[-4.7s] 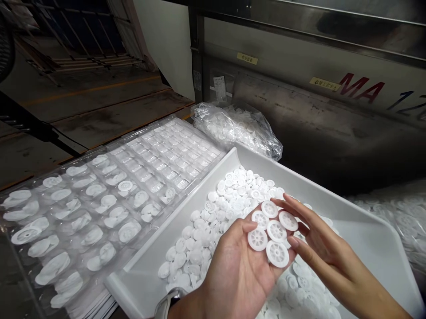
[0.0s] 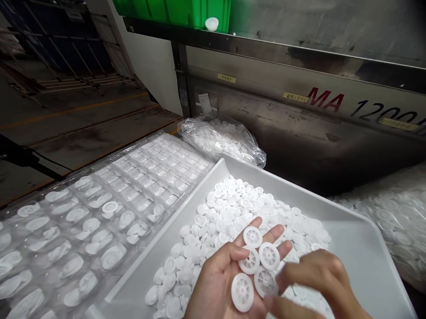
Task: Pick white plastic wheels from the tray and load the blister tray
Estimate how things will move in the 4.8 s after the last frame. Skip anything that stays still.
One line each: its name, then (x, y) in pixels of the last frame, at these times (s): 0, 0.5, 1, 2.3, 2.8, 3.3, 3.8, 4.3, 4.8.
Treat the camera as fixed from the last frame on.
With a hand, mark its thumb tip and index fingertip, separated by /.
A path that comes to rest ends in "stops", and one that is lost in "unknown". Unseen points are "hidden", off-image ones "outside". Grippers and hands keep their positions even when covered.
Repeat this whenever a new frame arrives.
left hand: (250, 249)/(259, 226) (244, 235)/(261, 222) (243, 233)/(263, 224) (249, 242)/(258, 225) (247, 245)/(255, 221) (246, 242)/(253, 221) (248, 242)/(256, 215) (247, 242)/(255, 216) (260, 242)/(257, 216)

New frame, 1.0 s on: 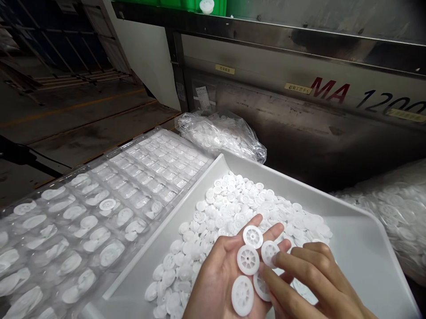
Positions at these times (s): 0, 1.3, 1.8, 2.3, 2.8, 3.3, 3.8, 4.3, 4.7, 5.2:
handful of white plastic wheels: (254, 269) (254, 270) (252, 268) (252, 266) (252, 265) (254, 266) (253, 266) (252, 266) (244, 262) (252, 303)
left hand: (241, 232)/(262, 221) (248, 241)/(258, 222) (246, 243)/(254, 218) (245, 241)/(252, 219) (246, 241)/(255, 213) (246, 241)/(254, 214) (259, 241)/(256, 214) (244, 231)/(255, 216) (233, 228)/(247, 215) (255, 263)/(268, 228)

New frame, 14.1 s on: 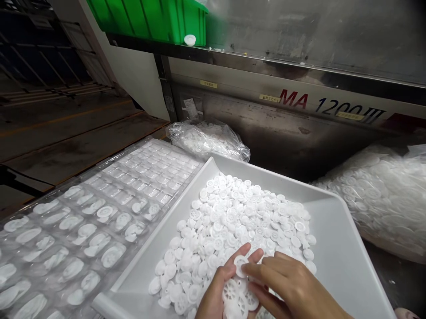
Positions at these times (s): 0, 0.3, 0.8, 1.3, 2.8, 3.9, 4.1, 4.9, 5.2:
handful of white plastic wheels: (238, 291) (240, 288) (249, 288) (241, 287) (242, 285) (248, 285) (247, 284) (237, 277) (227, 269)
left hand: (235, 260)/(248, 245) (238, 263)/(244, 244) (249, 271)/(254, 253) (236, 266)/(245, 244) (233, 267)/(243, 244) (239, 272)/(255, 243) (238, 271)/(254, 242) (232, 263)/(237, 241) (226, 262)/(227, 237)
right hand: (256, 285)/(245, 279) (257, 279)/(259, 277) (257, 254)/(260, 269) (267, 265)/(264, 253) (260, 282)/(256, 264) (262, 273)/(254, 254) (263, 269)/(252, 249) (256, 296)/(245, 277) (255, 289)/(248, 267)

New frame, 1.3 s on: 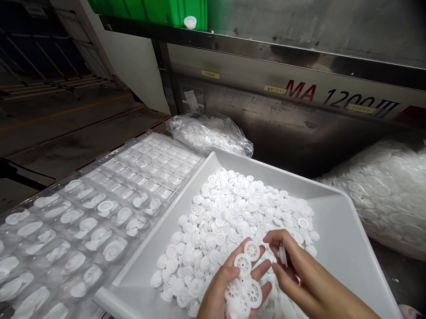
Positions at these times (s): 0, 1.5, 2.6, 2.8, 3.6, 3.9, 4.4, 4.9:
handful of white plastic wheels: (243, 284) (244, 281) (251, 282) (251, 282) (239, 274) (230, 266) stops
left hand: (238, 262)/(247, 241) (235, 264)/(245, 240) (241, 269)/(258, 240) (241, 268)/(257, 239) (234, 259)/(239, 237) (228, 258)/(229, 233) (228, 261)/(228, 231) (225, 257)/(227, 231)
right hand: (271, 263)/(267, 250) (263, 279)/(259, 261) (265, 269)/(257, 251) (266, 266)/(255, 246) (259, 292)/(248, 274) (258, 286)/(251, 264) (253, 283)/(249, 259) (265, 276)/(274, 278)

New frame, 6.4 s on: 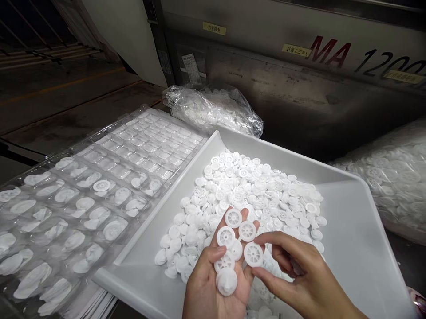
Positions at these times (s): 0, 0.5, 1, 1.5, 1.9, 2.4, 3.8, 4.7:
handful of white plastic wheels: (232, 249) (232, 249) (231, 250) (237, 249) (233, 243) (232, 242) (243, 246) (244, 253)
left hand: (226, 239)/(229, 209) (229, 240)/(229, 211) (229, 240)/(226, 216) (234, 243)/(236, 219) (225, 239)/(228, 214) (223, 237)/(227, 213) (232, 238)/(239, 213) (231, 238)/(247, 215)
right hand: (256, 267)/(253, 248) (259, 268)/(258, 248) (278, 259)/(278, 280) (247, 288)/(244, 289) (278, 302)/(263, 258) outside/(256, 263) (255, 276)/(248, 251) outside/(240, 278)

